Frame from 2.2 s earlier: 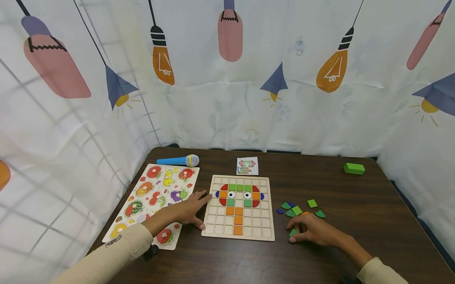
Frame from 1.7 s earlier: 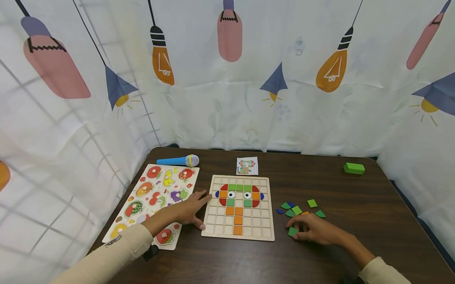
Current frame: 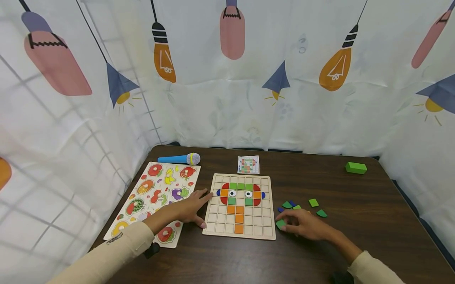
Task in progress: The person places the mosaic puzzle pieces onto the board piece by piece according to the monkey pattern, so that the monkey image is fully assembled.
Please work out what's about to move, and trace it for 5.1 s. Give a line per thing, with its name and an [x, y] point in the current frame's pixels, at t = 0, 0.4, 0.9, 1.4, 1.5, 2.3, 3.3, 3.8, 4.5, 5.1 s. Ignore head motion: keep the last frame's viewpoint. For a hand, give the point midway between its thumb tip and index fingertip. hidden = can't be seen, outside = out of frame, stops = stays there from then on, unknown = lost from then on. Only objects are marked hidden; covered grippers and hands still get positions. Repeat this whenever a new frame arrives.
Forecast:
teal green square tile: [281, 224] [273, 223] [259, 222] [245, 218] [242, 218] [231, 217] stops
right hand: [273, 227] [266, 226] [252, 225] [237, 222] [235, 221] [225, 221] [229, 220] [269, 215] [292, 212] [291, 213]

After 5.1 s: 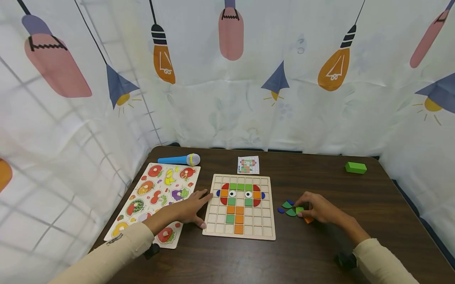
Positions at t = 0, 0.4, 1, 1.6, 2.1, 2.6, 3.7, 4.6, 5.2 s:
light green square tile: [299, 210] [296, 207] [256, 214] [231, 227] stops
right hand: [291, 213] [286, 209] [246, 218] [223, 233] [222, 234] [222, 233] [272, 214] [283, 217] [279, 217]

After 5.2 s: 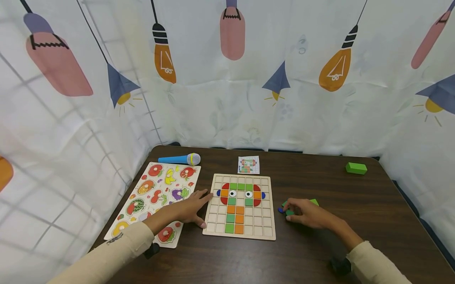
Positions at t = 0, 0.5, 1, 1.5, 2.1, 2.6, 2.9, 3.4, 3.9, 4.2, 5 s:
teal green quarter-circle tile: [289, 212] [279, 213] [264, 214] [250, 218] stops
right hand: [279, 217] [268, 219] [254, 221] [241, 222] [245, 224] [243, 225] [244, 224] [259, 212] [287, 201] [304, 201] [309, 204]

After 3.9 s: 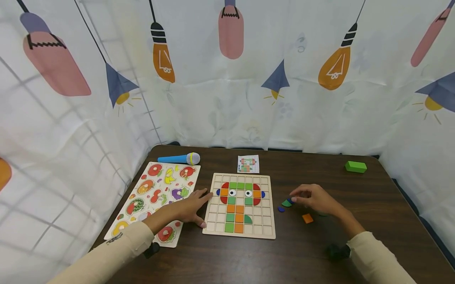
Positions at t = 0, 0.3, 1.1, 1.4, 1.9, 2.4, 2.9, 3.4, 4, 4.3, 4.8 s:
light green square tile: [313, 201] [313, 201] [312, 201] [312, 201] [299, 198] [266, 201] [239, 207] [225, 214] [221, 217] stops
right hand: [287, 200] [304, 200] [308, 203] [307, 203] [291, 200] [260, 203] [232, 209] [217, 218] [213, 221] [217, 217] [259, 204]

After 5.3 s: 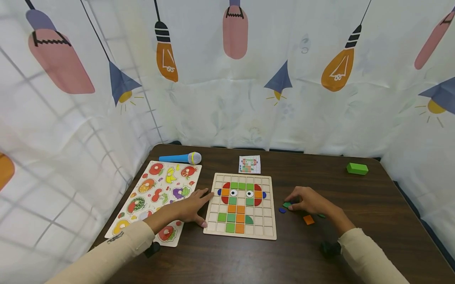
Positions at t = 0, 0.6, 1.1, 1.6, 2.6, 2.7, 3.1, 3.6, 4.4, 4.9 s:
teal green quarter-circle tile: [287, 205] [287, 205] [287, 204] [281, 201] [248, 203] [246, 203] [234, 202] [224, 207] stops
right hand: [281, 207] [281, 208] [279, 209] [273, 207] [235, 211] [232, 211] [224, 208] [214, 211] [217, 211] [234, 203]

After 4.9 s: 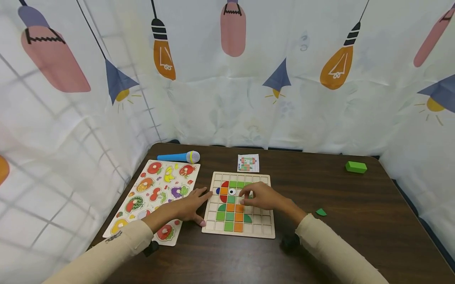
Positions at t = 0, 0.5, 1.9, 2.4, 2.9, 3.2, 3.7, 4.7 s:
orange square tile: [307, 217] [307, 217] [306, 217] [306, 217] [293, 212] [279, 215] [251, 218] [220, 224]
right hand: [233, 202] [271, 205] [299, 221] [297, 222] [281, 216] [267, 220] [242, 221] [211, 230]

